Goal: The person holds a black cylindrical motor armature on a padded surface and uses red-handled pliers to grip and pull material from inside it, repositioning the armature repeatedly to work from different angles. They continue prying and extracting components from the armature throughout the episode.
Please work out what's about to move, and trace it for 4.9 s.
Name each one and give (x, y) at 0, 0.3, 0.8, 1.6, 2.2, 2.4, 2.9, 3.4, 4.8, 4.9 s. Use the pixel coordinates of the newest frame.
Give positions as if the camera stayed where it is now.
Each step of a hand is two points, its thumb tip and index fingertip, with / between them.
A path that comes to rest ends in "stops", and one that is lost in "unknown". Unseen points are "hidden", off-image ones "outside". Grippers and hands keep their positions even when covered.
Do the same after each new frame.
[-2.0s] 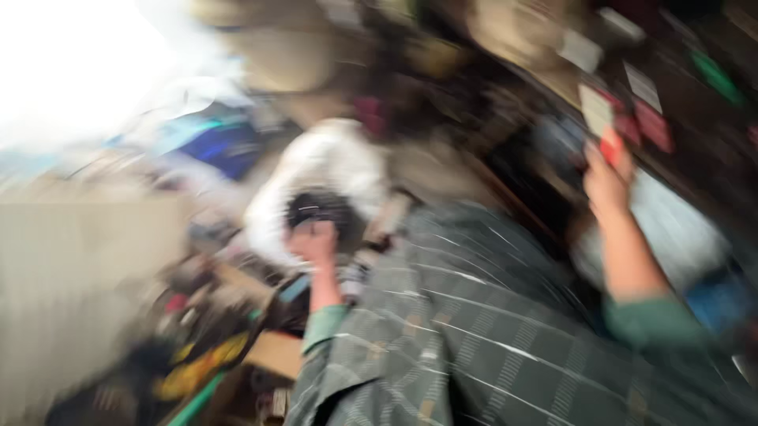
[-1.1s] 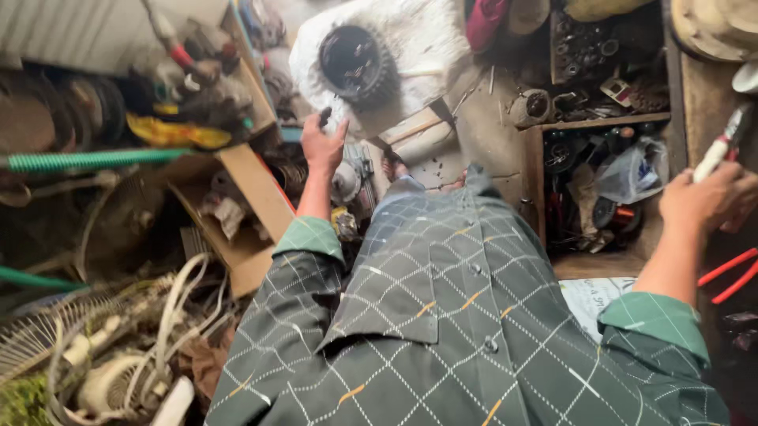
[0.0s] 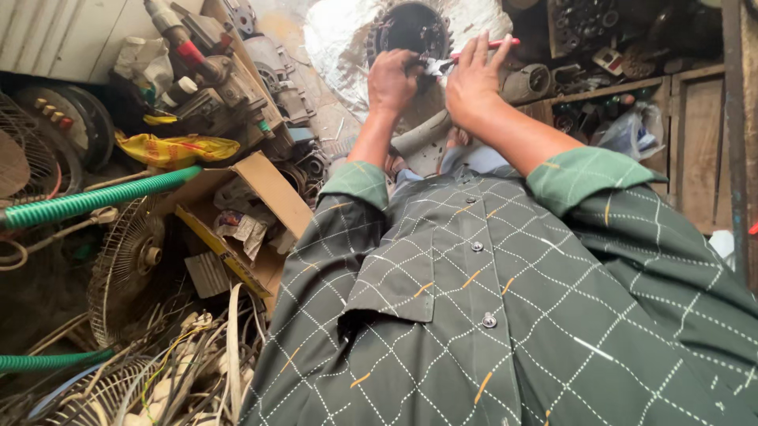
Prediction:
pliers with one white and one red handle: (459, 59) (450, 73) (514, 65) (471, 106) (449, 76) (438, 74) (444, 70) (482, 121) (442, 62) (441, 64)
left hand: (423, 65)/(418, 51) (423, 84)/(410, 36) (413, 79)/(420, 58) (421, 58)/(413, 58) (398, 72)/(395, 58) (397, 70)/(394, 60) (404, 61)/(402, 44) (440, 42)/(443, 14) (410, 45)/(409, 4) (411, 42)/(410, 10)
right hand: (446, 81)/(465, 61) (461, 111)/(457, 85) (492, 102)/(492, 83) (486, 132)/(476, 113) (464, 98)/(468, 68) (451, 120)/(451, 80) (462, 120)/(455, 75) (486, 149)/(484, 99) (477, 65)/(460, 41) (471, 64)/(449, 40)

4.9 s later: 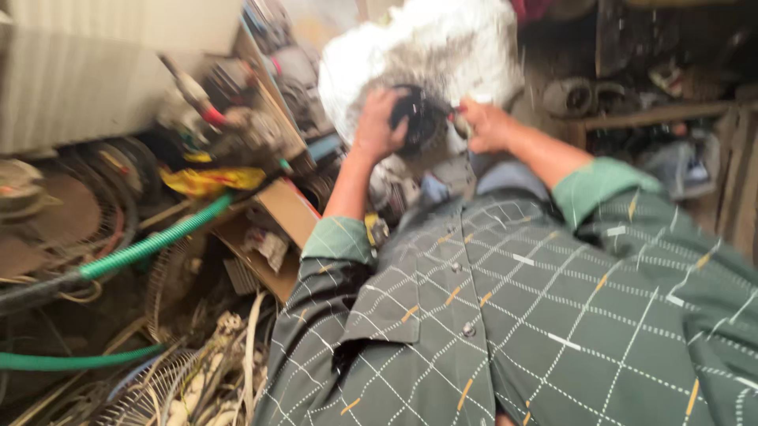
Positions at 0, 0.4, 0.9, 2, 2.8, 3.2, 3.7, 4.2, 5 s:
black finned motor armature housing: (416, 116) (411, 104) (410, 106) (416, 106) (413, 118) (411, 130) (416, 155) (443, 113) (426, 131)
pliers with one white and one red handle: (452, 112) (480, 113) (609, 248) outside stops
left hand: (406, 122)/(405, 93) (437, 95)/(409, 91) (434, 84)/(430, 83) (374, 136)/(375, 137) (396, 115)/(373, 89) (383, 131)/(386, 93) (409, 181)/(383, 173) (465, 130)/(459, 142) (421, 177)/(405, 173)
right hand: (463, 143)/(443, 120) (483, 138)/(476, 112) (568, 239)/(578, 228) outside (436, 134)/(452, 120) (428, 153)/(438, 125) (440, 141)/(431, 121) (426, 93)/(414, 105) (646, 215)/(655, 194)

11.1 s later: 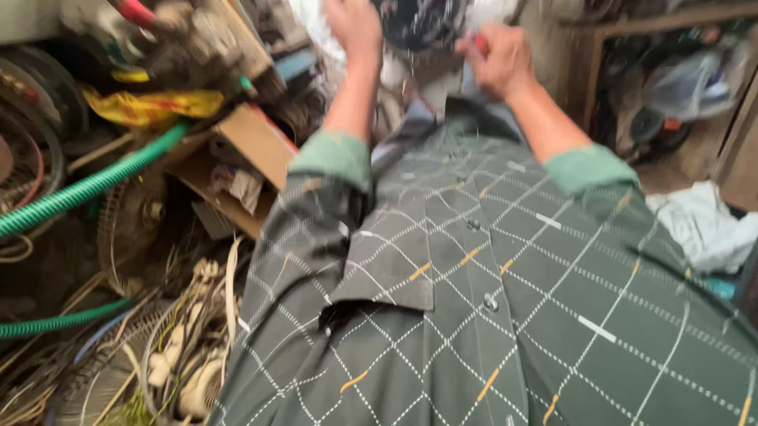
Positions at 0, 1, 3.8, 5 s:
black finned motor armature housing: (419, 18) (421, 34) outside outside
red-handled screwdriver: (477, 44) (483, 12) outside hidden
left hand: outside (444, 53)/(433, 32) outside outside
right hand: (457, 46)/(485, 54) (444, 8)/(468, 12) (745, 194)/outside outside

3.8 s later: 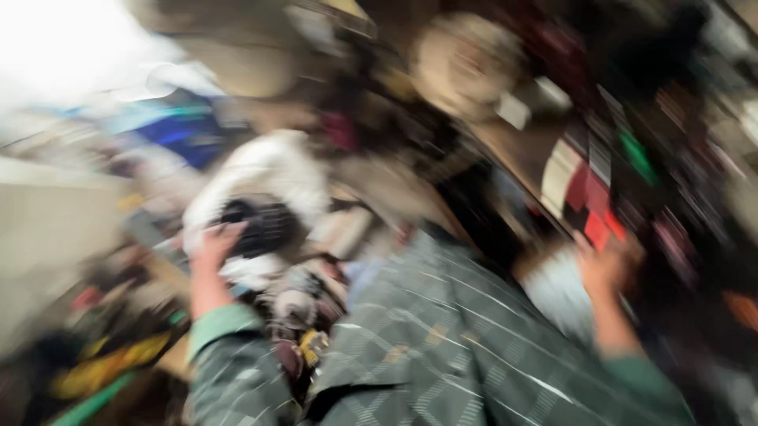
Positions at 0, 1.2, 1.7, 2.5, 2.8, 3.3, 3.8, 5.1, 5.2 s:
red-handled pliers: (603, 225) hidden (374, 163) (252, 204) (267, 214) (289, 228) (288, 245) (276, 246) (275, 244)
left hand: (248, 220)/(243, 212) (263, 207)/(257, 213) (263, 222)/(252, 202) (269, 227)/(267, 224) (270, 226)/(270, 224) (269, 223)/(269, 215) (269, 235)/(270, 230) (264, 238)/(264, 237) (264, 238)/(264, 238)
right hand: (579, 235)/(602, 231) (564, 205)/(568, 195) (385, 184)/(390, 179) (288, 215)/(281, 218) (298, 218)/(292, 221) (313, 229)/(307, 228) (316, 249)/(316, 254) (306, 246)/(311, 256) (305, 245)/(310, 255)

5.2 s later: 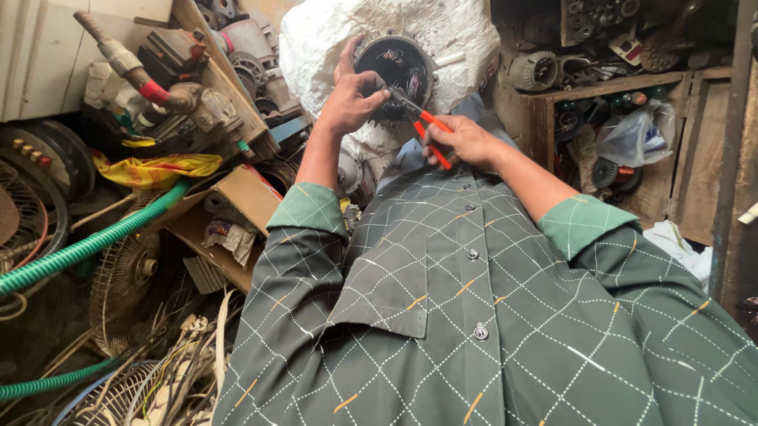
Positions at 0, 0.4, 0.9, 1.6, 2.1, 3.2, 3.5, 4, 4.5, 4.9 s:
red-handled pliers: (425, 122) (442, 124) (438, 35) (412, 57) hidden (451, 126) (439, 131) (443, 128) (444, 113) (440, 99)
left hand: (385, 97)/(383, 96) (384, 113)/(376, 104) (403, 109)/(379, 72) (400, 115)/(335, 78) (378, 91)/(338, 76) (403, 98)/(397, 97) (403, 122)/(389, 111) (406, 121)/(395, 110) (407, 111)/(394, 96) (407, 97)/(401, 91)
right hand: (431, 128)/(429, 141) (436, 140)/(439, 126) (408, 60)/(434, 10) (409, 105)/(415, 53) unknown

